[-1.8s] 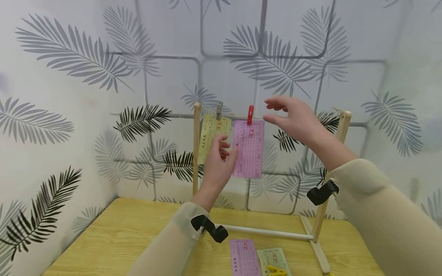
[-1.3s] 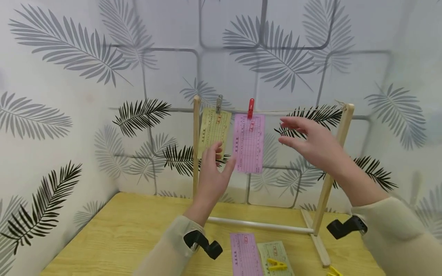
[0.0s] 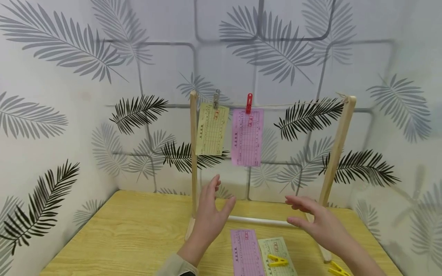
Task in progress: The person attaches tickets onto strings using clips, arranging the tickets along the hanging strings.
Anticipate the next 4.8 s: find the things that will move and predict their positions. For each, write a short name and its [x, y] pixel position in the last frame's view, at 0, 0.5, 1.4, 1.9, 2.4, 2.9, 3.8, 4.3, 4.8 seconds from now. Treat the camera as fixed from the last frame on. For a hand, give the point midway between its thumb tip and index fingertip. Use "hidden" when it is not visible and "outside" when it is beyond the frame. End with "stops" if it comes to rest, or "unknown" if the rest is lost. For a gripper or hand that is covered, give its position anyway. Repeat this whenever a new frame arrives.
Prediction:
left hand: [228, 182] [231, 194] [236, 212] [237, 220] [238, 225] [238, 229] [237, 232] stops
right hand: [281, 202] [279, 214] [276, 228] [276, 234] [274, 241] [275, 241] [273, 247] [274, 250] [271, 251]

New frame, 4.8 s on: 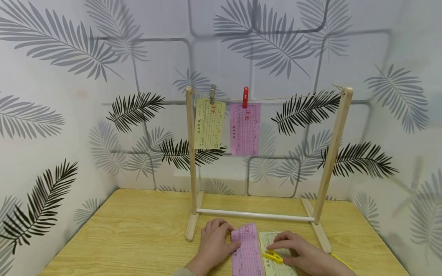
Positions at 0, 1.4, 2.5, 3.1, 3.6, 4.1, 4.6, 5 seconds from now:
pink ticket: [247, 251] [243, 247] [239, 242] [238, 237] [239, 227] [242, 212] [247, 199] [257, 188]
yellow clip: [274, 257] [277, 257] [274, 254] [276, 237] [283, 223] [293, 202] [299, 174] [305, 149]
left hand: [237, 230] [235, 227] [233, 216] [231, 210] [231, 202] [234, 189] [238, 177] [247, 166]
right hand: [271, 245] [273, 244] [276, 244] [277, 228] [282, 213] [292, 192] [298, 168] [301, 144]

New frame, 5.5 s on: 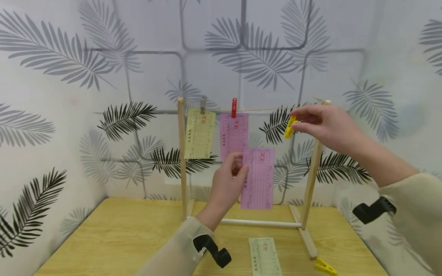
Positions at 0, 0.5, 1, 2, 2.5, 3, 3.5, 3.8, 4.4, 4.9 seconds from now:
pink ticket: [258, 178] [262, 166] [264, 158] [269, 144] [269, 141] [269, 141] [268, 142] [268, 141] [269, 143] [270, 145]
yellow clip: [291, 127] [285, 110] [279, 103] [274, 99] [270, 100] [269, 107] stops
left hand: [247, 159] [250, 149] [253, 140] [257, 130] stops
right hand: [286, 124] [282, 107] [276, 99] [270, 95] [266, 97] [265, 103] [265, 105] [265, 105] [266, 104] [271, 104]

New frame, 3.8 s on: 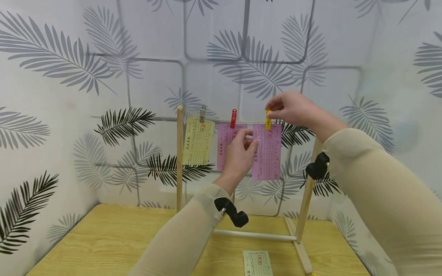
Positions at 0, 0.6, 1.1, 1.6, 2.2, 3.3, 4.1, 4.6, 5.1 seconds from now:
left hand: [255, 137] [255, 138] [254, 140] [252, 144] [244, 162] [243, 200] [244, 223] [246, 234] [247, 238]
right hand: [264, 115] [265, 114] [271, 115] [281, 122] [291, 153] [304, 208] [310, 238] [315, 246] [316, 253]

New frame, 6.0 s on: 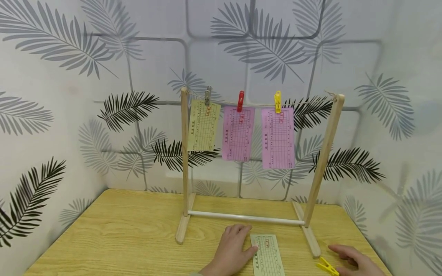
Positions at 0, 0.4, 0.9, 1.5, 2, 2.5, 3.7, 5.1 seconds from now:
pale yellow ticket: [267, 258] [267, 258] [267, 258] [267, 258] [267, 259] [267, 258] [257, 262] [259, 248]
left hand: [254, 229] [254, 229] [254, 230] [255, 234] [256, 238] [255, 238] [255, 237] [252, 222]
right hand: [323, 245] [321, 247] [320, 245] [318, 249] [321, 255] [321, 256] [324, 258] [322, 242]

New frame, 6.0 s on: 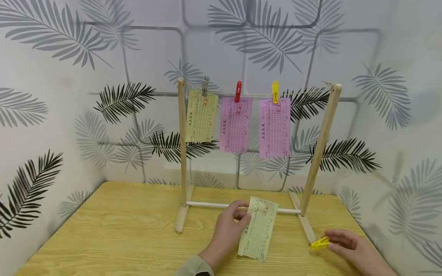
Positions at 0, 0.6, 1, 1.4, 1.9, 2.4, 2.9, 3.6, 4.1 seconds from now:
pale yellow ticket: [258, 228] [265, 219] [270, 206] [284, 201] [290, 171] [300, 150] [301, 141] [308, 132] [307, 131]
yellow clip: [320, 244] [330, 224] [338, 199] [343, 171] [341, 134] [349, 99] [334, 84] [318, 81] [315, 85]
left hand: [250, 204] [255, 196] [260, 184] [270, 179] [275, 154] [284, 135] [286, 127] [292, 119] [291, 118]
right hand: [318, 229] [328, 211] [335, 188] [339, 163] [339, 129] [340, 91] [328, 77] [315, 75] [312, 79]

